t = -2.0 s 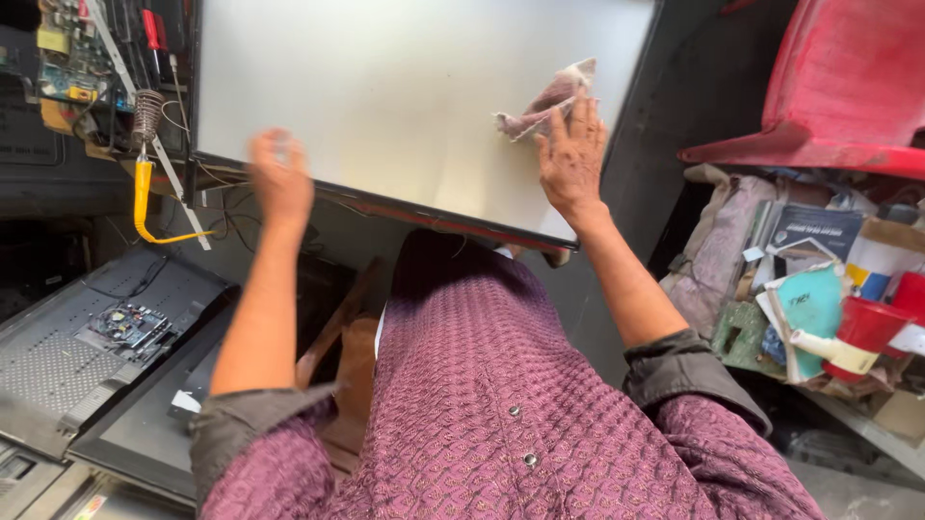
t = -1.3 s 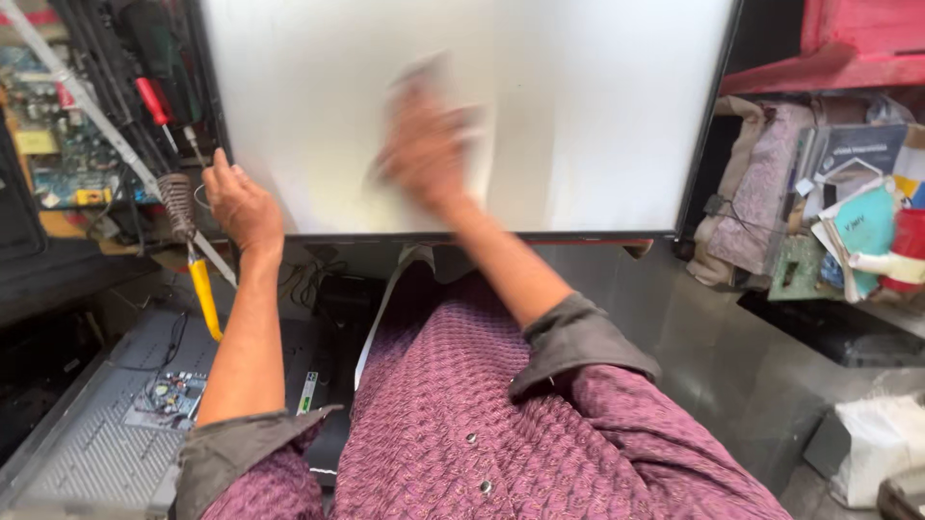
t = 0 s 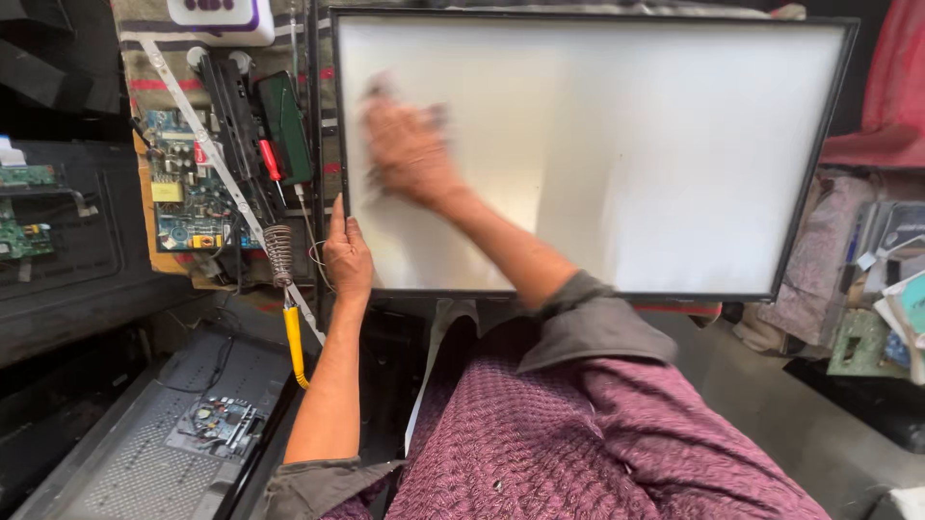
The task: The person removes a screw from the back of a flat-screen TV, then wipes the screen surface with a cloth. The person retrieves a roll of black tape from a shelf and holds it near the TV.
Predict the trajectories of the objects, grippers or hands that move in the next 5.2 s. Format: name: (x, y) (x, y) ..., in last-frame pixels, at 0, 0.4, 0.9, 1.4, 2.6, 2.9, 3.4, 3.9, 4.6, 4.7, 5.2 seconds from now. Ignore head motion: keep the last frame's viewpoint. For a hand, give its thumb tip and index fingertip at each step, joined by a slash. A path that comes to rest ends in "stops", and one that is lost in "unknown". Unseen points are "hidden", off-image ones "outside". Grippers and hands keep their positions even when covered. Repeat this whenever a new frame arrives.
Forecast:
pinkish cleaning cloth: (400, 130) (397, 93) (387, 68) (684, 74) (748, 152) (630, 259) (491, 262) (514, 225) (394, 244) (396, 244) (399, 166)
left hand: (351, 216)/(339, 191) (356, 214)/(342, 187) (367, 215)/(351, 191) (363, 218)/(349, 194) (324, 224)/(311, 203) (323, 223)/(310, 203) (335, 214)/(321, 194) (347, 211)/(354, 201) (343, 226)/(367, 218) (345, 229)/(377, 220) (364, 227)/(385, 226)
right hand: (379, 143)/(380, 97) (377, 113)/(377, 73) (352, 90)/(347, 38) (642, 68)/(674, 21) (707, 155)/(738, 121) (638, 266)/(663, 236) (476, 285)/(485, 253) (475, 253)/(493, 222) (383, 280)/(380, 243) (373, 280)/(361, 244) (370, 168)/(366, 129)

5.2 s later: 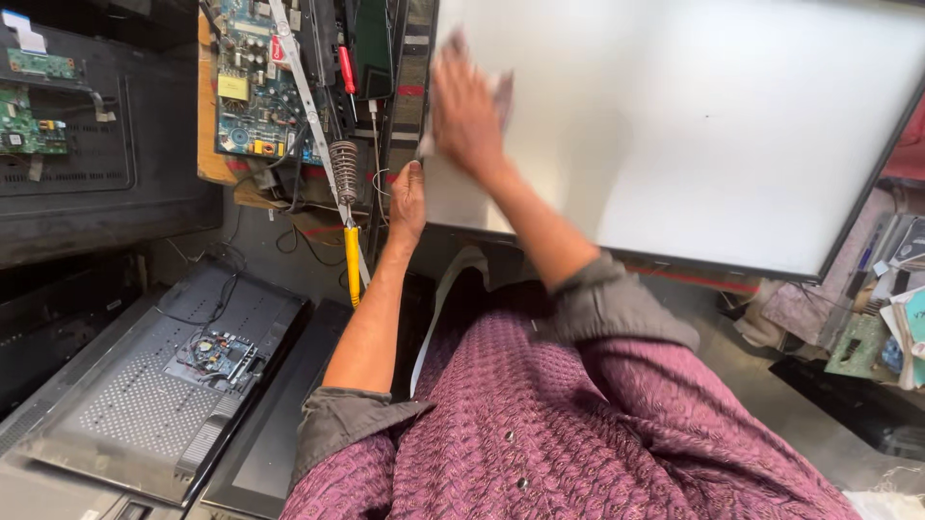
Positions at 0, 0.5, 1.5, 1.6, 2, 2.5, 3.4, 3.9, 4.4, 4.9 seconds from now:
pinkish cleaning cloth: (465, 95) (467, 176) (860, 78) (865, 79) (811, 214) (767, 31) (821, 297) (768, 284) (751, 307) (749, 286)
left hand: (416, 158)/(431, 164) (420, 160)/(430, 165) (388, 168)/(390, 188) (386, 171)/(387, 184) (376, 169)/(375, 188) (378, 174)/(375, 176) (396, 154)/(400, 171) (382, 180)/(388, 186) (387, 194)/(396, 196) (380, 190)/(397, 190)
right hand: (435, 93)/(440, 49) (444, 199)/(438, 161) (875, 46)/(923, 21) (877, 48)/outside (787, 208)/(815, 180) (751, 7)/outside (809, 289)/(839, 290) (741, 296)/(756, 287) (799, 278)/(790, 281) (788, 257)/(773, 265)

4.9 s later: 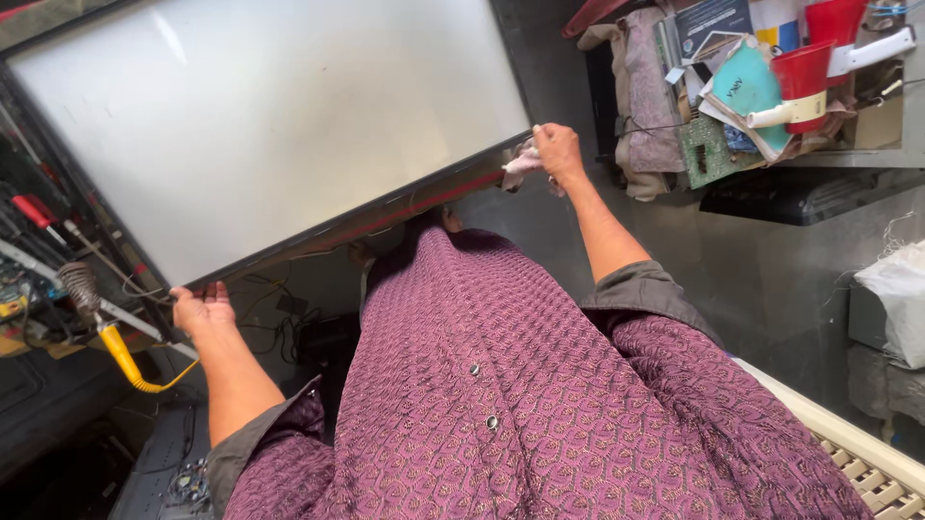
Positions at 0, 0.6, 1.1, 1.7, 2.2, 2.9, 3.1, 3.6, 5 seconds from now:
pinkish cleaning cloth: (526, 163) (532, 167) (530, 163) (582, 176) outside hidden hidden hidden hidden
left hand: (157, 276)/(180, 267) (201, 262)/(213, 260) (213, 264)/(224, 262) (346, 204)/(354, 215) (524, 58)/(521, 72) (504, 32)/(503, 41) (456, 99)/(459, 108) (385, 258)/(392, 254) outside
right hand: (532, 121)/(533, 133) (530, 130)/(523, 133) (530, 128)/(521, 134) (609, 141)/(599, 148) outside outside (568, 15)/(560, 22) (434, 88)/(442, 103) outside

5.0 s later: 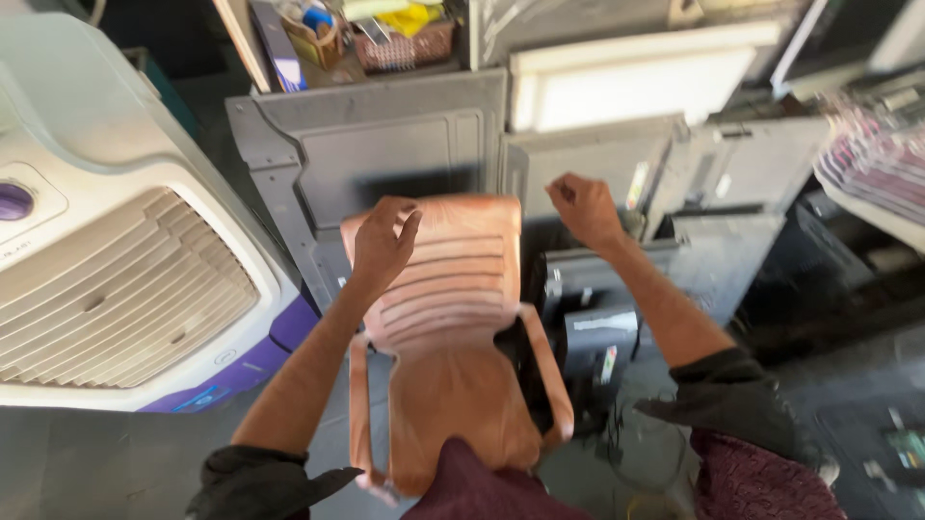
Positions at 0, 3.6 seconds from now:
left hand: (419, 214)/(411, 202) outside

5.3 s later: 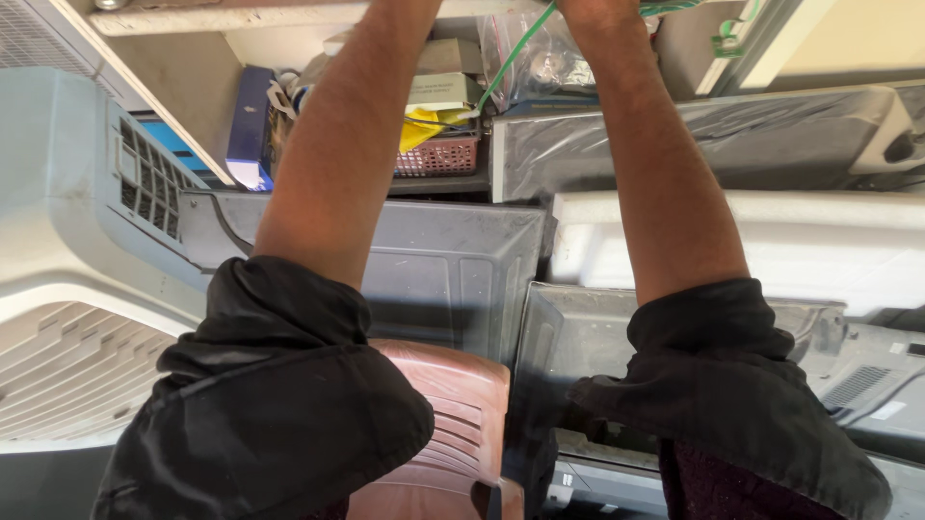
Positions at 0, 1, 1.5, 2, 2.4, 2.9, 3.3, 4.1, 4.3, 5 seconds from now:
black tape roll: hidden outside (294, 127) (325, 140) (346, 167) (319, 156) (339, 204) (292, 228) (290, 232) (236, 248)
white tape roll in clear plastic bag: hidden hidden (322, 64) (353, 98) (382, 125) (348, 141) (362, 206) (356, 206) (333, 214) (346, 225)

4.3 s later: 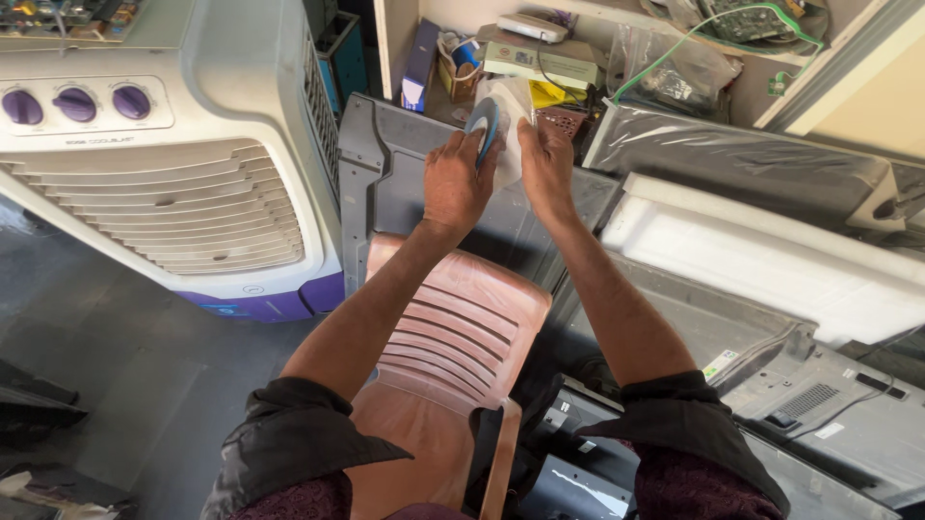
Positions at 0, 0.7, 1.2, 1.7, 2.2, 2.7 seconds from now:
black tape roll: (483, 127) (425, 134) (381, 131) (235, 229) outside outside
white tape roll in clear plastic bag: (507, 127) (509, 139) (479, 156) (318, 260) (22, 455) outside
left hand: (492, 149)/(482, 132) (396, 119)/(407, 134) (337, 124)/(350, 120) (204, 236)/(205, 211) outside outside
right hand: (525, 121)/(515, 135) (547, 134)/(529, 135) (520, 134)/(512, 113) (298, 185)/(302, 180) outside outside

